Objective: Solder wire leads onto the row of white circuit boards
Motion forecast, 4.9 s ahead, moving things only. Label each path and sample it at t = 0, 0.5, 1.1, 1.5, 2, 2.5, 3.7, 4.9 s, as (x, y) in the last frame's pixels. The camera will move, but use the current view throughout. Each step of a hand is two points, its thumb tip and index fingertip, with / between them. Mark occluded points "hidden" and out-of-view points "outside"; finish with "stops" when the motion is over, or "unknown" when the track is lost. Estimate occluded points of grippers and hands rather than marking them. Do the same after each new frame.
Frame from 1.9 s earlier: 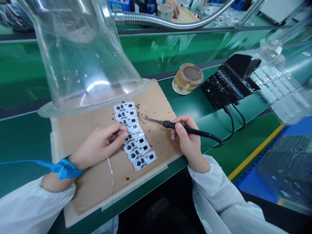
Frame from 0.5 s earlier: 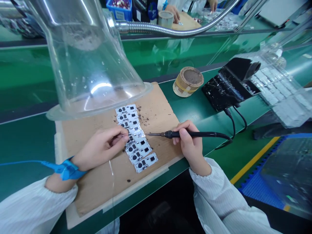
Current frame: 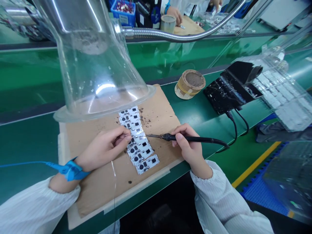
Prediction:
thin silver solder wire: (115, 175) (115, 176) (115, 176) (116, 176) (117, 176) (117, 176) (118, 176) (108, 167)
left hand: (130, 137)/(128, 142) (130, 137)/(128, 142) (131, 137)/(129, 142) (132, 139)/(131, 144) (133, 137)/(132, 141) (133, 135)/(131, 139) (136, 136)/(134, 140) (129, 135)/(126, 138)

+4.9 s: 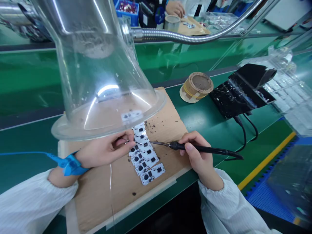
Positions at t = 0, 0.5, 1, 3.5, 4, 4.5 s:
black soldering iron: (185, 147) (186, 146) (183, 145) (219, 115) (214, 115) (217, 118)
right hand: (184, 142)/(180, 144) (184, 141)/(180, 142) (181, 141)/(177, 143) (219, 108)/(209, 101) (214, 110)/(206, 101) (215, 112)/(208, 103)

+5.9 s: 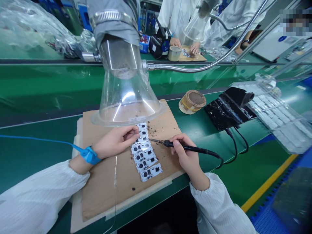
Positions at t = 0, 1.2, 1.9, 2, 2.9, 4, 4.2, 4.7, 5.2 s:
black soldering iron: (176, 145) (177, 144) (177, 142) (177, 143) (179, 141) (176, 142) (177, 142) (177, 141) (181, 127)
thin silver solder wire: (116, 172) (117, 172) (118, 171) (119, 172) (120, 172) (120, 169) (119, 168) (119, 168) (115, 161)
left hand: (139, 136)/(136, 138) (141, 134)/(137, 137) (140, 132)/(137, 135) (140, 131)/(137, 135) (139, 131)/(139, 135) (139, 129)/(135, 135) (139, 129)/(135, 135) (139, 130)/(136, 135) (141, 123)/(139, 126)
right hand: (174, 140)/(171, 143) (173, 138)/(170, 141) (174, 138)/(170, 139) (173, 137)/(170, 139) (177, 135)/(173, 138) (174, 137)/(170, 139) (174, 136)/(170, 139) (174, 136)/(170, 139) (181, 120)/(176, 126)

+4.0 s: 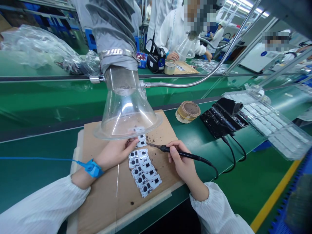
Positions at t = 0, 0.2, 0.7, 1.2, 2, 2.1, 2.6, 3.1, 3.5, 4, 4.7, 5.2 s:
black soldering iron: (174, 151) (174, 151) (174, 151) (178, 136) (173, 142) stops
thin silver solder wire: (117, 181) (117, 180) (117, 180) (113, 173) (114, 172) stops
left hand: (138, 139)/(133, 145) (138, 139)/(133, 144) (138, 139)/(134, 144) (139, 133)/(137, 136) (137, 134)/(132, 138) (137, 134)/(132, 138) (137, 134)/(132, 137) (137, 135)/(132, 138) (136, 134)/(132, 137) (136, 132)/(130, 136) (136, 133)/(132, 137) (137, 134)/(133, 138)
right hand: (171, 146)/(167, 148) (171, 145)/(168, 148) (171, 145)/(168, 148) (177, 129)/(173, 135) (170, 135)/(168, 142) stops

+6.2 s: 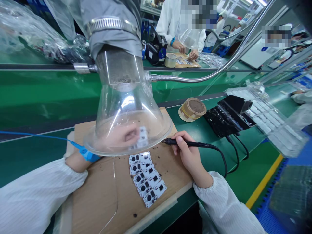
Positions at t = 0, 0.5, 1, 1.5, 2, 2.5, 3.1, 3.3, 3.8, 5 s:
left hand: (138, 136)/(132, 139) (138, 135)/(132, 139) (139, 135)/(131, 140) (137, 136)/(132, 140) (138, 135)/(133, 138) (138, 135)/(133, 138) (138, 131)/(136, 135) (140, 128)/(139, 130) (135, 131)/(131, 132) (136, 128)/(133, 133)

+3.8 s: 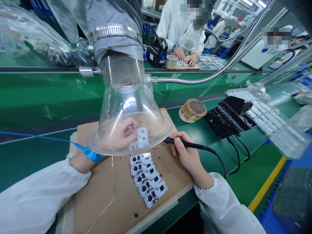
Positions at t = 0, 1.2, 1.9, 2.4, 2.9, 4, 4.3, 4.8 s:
black soldering iron: (178, 142) (178, 141) (188, 136) (216, 130) (194, 142) (174, 123) (173, 129) (171, 130)
thin silver solder wire: (115, 182) (117, 182) (117, 184) (108, 181) (108, 180) (108, 199) (108, 196) (108, 196)
left hand: (136, 132)/(132, 133) (137, 129)/(134, 133) (135, 124)/(133, 128) (123, 126)/(124, 123) (118, 122)/(118, 126) (130, 135)/(128, 136) (132, 139)/(126, 143) (133, 141)/(126, 146)
right hand: (175, 136)/(171, 140) (174, 137)/(170, 138) (189, 132)/(181, 131) (217, 125)/(211, 119) (192, 142)/(184, 132) (168, 118)/(169, 124) (166, 124)/(168, 129) (165, 126)/(167, 130)

